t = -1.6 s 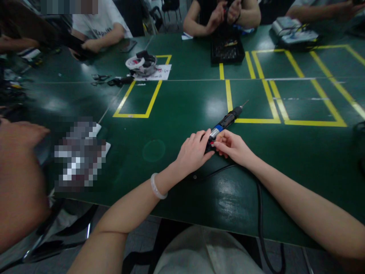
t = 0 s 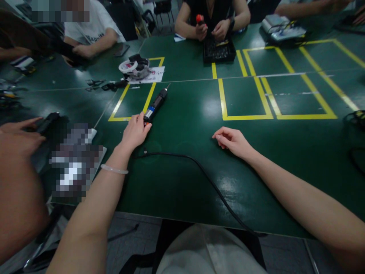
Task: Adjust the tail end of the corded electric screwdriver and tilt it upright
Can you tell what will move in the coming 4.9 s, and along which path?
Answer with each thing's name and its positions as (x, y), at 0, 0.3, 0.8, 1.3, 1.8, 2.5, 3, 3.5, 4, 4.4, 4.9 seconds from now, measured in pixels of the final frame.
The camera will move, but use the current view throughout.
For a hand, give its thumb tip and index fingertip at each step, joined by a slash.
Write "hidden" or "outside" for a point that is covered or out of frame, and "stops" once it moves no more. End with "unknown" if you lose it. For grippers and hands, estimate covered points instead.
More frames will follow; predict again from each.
black and blue corded electric screwdriver: (151, 110) (135, 105) (134, 104) (141, 108) (183, 120) (210, 128) (209, 128) (209, 128) (210, 128) (209, 127) (174, 115)
left hand: (150, 124)/(143, 113) (138, 117)/(129, 108) (140, 118)/(127, 108) (143, 119)/(137, 114) (181, 135)/(176, 123) (206, 151)/(201, 130) (205, 152)/(201, 130) (206, 152)/(201, 130) (207, 153)/(203, 131) (204, 148)/(201, 130) (171, 133)/(166, 117)
right hand: (215, 137)/(214, 139) (214, 137)/(213, 140) (213, 138)/(213, 141) (213, 138)/(212, 142) (213, 139)/(211, 139) (205, 144)/(211, 146) (205, 145)/(209, 145) (207, 153)/(203, 152) (208, 153)/(204, 152) (215, 137)/(217, 143) (217, 132)/(219, 139)

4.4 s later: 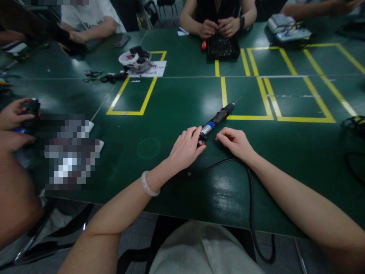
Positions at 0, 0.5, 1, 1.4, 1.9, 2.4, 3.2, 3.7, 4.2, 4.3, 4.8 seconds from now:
black and blue corded electric screwdriver: (210, 126) (174, 112) (135, 97) (133, 97) (137, 100) (174, 114) (214, 127) stops
left hand: (203, 146)/(202, 128) (171, 129)/(166, 113) (142, 110)/(132, 102) (140, 110)/(126, 99) (139, 111)/(133, 106) (175, 128)/(170, 117) (206, 146)/(207, 127) stops
right hand: (216, 135)/(217, 142) (218, 130)/(219, 138) (217, 131)/(218, 139) (216, 133)/(218, 140) (215, 134)/(216, 141) (215, 133)/(216, 140) (208, 147)/(208, 146) (208, 139)/(215, 144) (209, 148)/(204, 147) (209, 149)/(203, 147) (211, 146)/(206, 145)

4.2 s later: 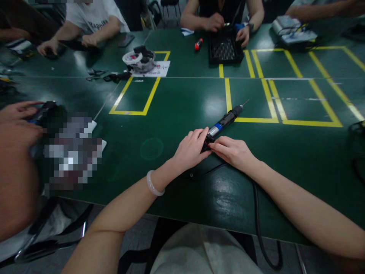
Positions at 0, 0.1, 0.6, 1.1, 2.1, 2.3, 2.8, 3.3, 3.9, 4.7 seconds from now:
black and blue corded electric screwdriver: (217, 128) (218, 128) (218, 128) (202, 121) (131, 98) (130, 98) (139, 103) (184, 119) (210, 125) (210, 125)
left hand: (209, 151)/(210, 129) (209, 150)/(211, 129) (211, 149)/(210, 130) (196, 140)/(192, 122) (137, 111)/(124, 101) (140, 112)/(124, 100) (142, 114)/(135, 109) (185, 134)/(180, 121) (206, 143)/(207, 127) (209, 149)/(205, 126)
right hand: (213, 150)/(208, 149) (213, 152)/(207, 149) (215, 148)/(210, 147) (222, 134)/(221, 142) (218, 138)/(218, 144) (218, 138)/(217, 145) (216, 138)/(216, 145) (217, 138)/(217, 144) (210, 145)/(204, 138) (211, 140)/(215, 143)

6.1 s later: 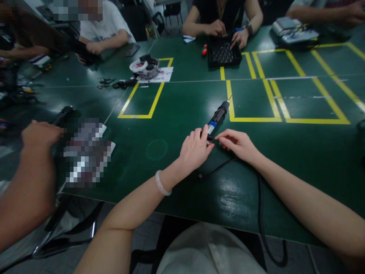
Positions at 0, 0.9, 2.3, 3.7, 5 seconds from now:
black and blue corded electric screwdriver: (212, 126) (154, 107) (155, 110) (219, 127) (220, 127)
left hand: (211, 144)/(207, 126) (156, 120)/(148, 111) (158, 122)/(152, 117) (213, 149)/(212, 129) (215, 150)/(212, 129)
right hand: (219, 139)/(215, 141) (221, 134)/(220, 140) (219, 135)/(219, 141) (217, 139)/(221, 143) (215, 152)/(213, 152)

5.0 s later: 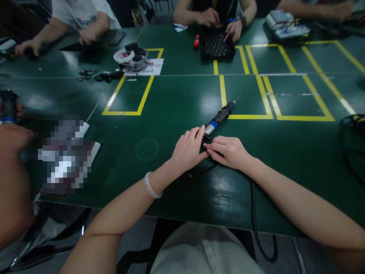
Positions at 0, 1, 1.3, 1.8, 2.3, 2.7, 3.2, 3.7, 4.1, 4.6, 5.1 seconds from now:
black and blue corded electric screwdriver: (213, 126) (173, 113) (136, 102) (114, 98) (115, 99) (137, 109) (192, 120) (209, 124) stops
left hand: (209, 149)/(205, 128) (171, 130)/(167, 113) (141, 114)/(132, 104) (122, 110)/(106, 101) (125, 111)/(109, 103) (142, 122)/(133, 114) (192, 138)/(188, 122) (205, 148)/(203, 126) stops
right hand: (209, 151)/(206, 152) (214, 134)/(215, 143) (214, 135)/(214, 144) (213, 136)/(213, 144) (212, 136)/(213, 144) (213, 136)/(213, 144) (211, 139)/(208, 142) (207, 146)/(206, 144) (207, 142)/(210, 143) (207, 143)/(210, 141) (209, 149)/(204, 149)

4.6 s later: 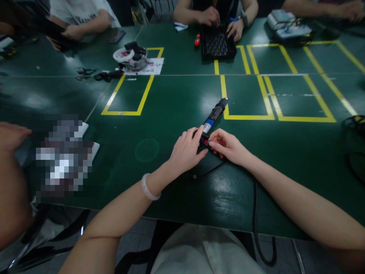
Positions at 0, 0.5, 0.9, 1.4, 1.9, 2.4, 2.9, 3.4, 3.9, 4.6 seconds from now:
black and blue corded electric screwdriver: (209, 123) (209, 124) (209, 125) (207, 123) (169, 114) (125, 100) (121, 99) (129, 103) (178, 115) (211, 124)
left hand: (205, 149)/(203, 127) (206, 150)/(203, 128) (208, 150)/(203, 127) (201, 143)/(199, 125) (166, 130)/(161, 114) (127, 115)/(117, 107) (130, 113)/(112, 103) (133, 115)/(125, 110) (177, 132)/(172, 120) (206, 148)/(203, 127)
right hand: (208, 144)/(210, 142) (210, 150)/(205, 150) (209, 150)/(208, 152) (218, 135)/(216, 141) (216, 137)/(215, 142) (215, 138)/(214, 143) (214, 138)/(213, 144) (213, 138)/(212, 143) (213, 136)/(213, 141) (208, 141)/(213, 143)

